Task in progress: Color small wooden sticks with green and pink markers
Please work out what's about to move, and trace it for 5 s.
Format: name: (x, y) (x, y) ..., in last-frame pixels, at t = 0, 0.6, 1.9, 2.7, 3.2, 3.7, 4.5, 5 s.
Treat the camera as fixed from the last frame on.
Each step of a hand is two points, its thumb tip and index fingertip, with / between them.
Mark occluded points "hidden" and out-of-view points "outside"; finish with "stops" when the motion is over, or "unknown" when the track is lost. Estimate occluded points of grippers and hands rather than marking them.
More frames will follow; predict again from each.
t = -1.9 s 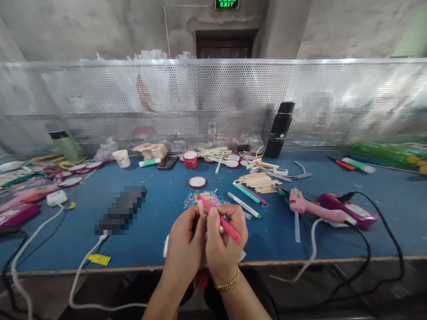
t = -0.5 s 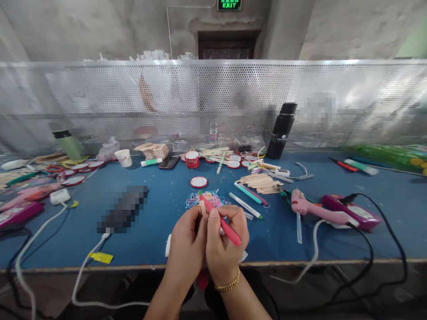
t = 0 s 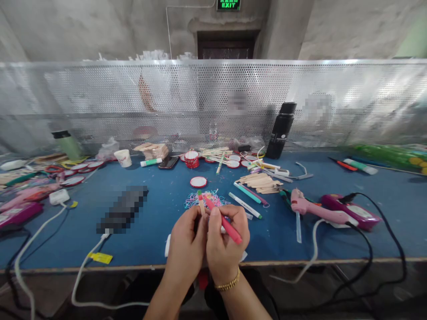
pink marker: (223, 221) (224, 222) (219, 225) (219, 225) (219, 224) (221, 225) (219, 225) (217, 229)
right hand: (217, 210)/(215, 217) (218, 211)/(216, 218) (214, 215)/(212, 220) (213, 216)/(211, 221) (214, 213)/(212, 218) (215, 213)/(213, 217) (214, 214)/(213, 219) (210, 217)/(210, 222)

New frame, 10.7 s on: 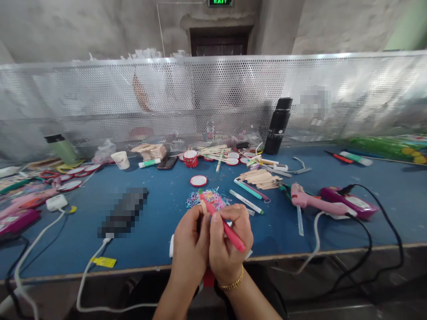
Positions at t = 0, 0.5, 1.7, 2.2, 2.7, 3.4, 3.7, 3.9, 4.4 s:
wooden stick with green and pink tip: (204, 205) (203, 205) (199, 197) (196, 201) (200, 199) (195, 198) (200, 198) stops
pink marker: (224, 226) (223, 226) (214, 207) (210, 205) (214, 206) (220, 201) (255, 180) (251, 203) (248, 191)
left hand: (211, 215)/(211, 225) (211, 214)/(210, 226) (208, 210)/(209, 212) (205, 215)/(207, 218) (206, 216)/(208, 221) (206, 208)/(204, 213) (207, 210)/(207, 209) (206, 207)/(205, 210) (208, 210)/(207, 213)
right hand: (219, 215)/(216, 220) (218, 215)/(215, 220) (207, 200)/(204, 197) (207, 201)/(205, 195) (207, 204)/(205, 198) (213, 200)/(212, 191) (245, 176)/(241, 170) (255, 202)/(247, 196) (255, 209)/(245, 206)

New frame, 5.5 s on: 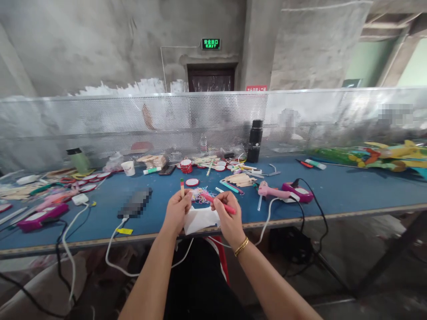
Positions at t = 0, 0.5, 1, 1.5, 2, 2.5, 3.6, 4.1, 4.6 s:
pink marker: (219, 204) (216, 202) (218, 200) (231, 186) (231, 193) stops
white marker with green end: (220, 190) (220, 190) (220, 190) (220, 190) (220, 190) (220, 190) (198, 207) (196, 207) (194, 204)
right hand: (216, 198)/(216, 202) (214, 196)/(214, 202) (212, 195)/(214, 201) (236, 189)/(231, 187) (234, 194)/(232, 196) (232, 194)/(230, 196) (201, 211)/(198, 207) (199, 213)/(196, 212) (199, 206)/(193, 215)

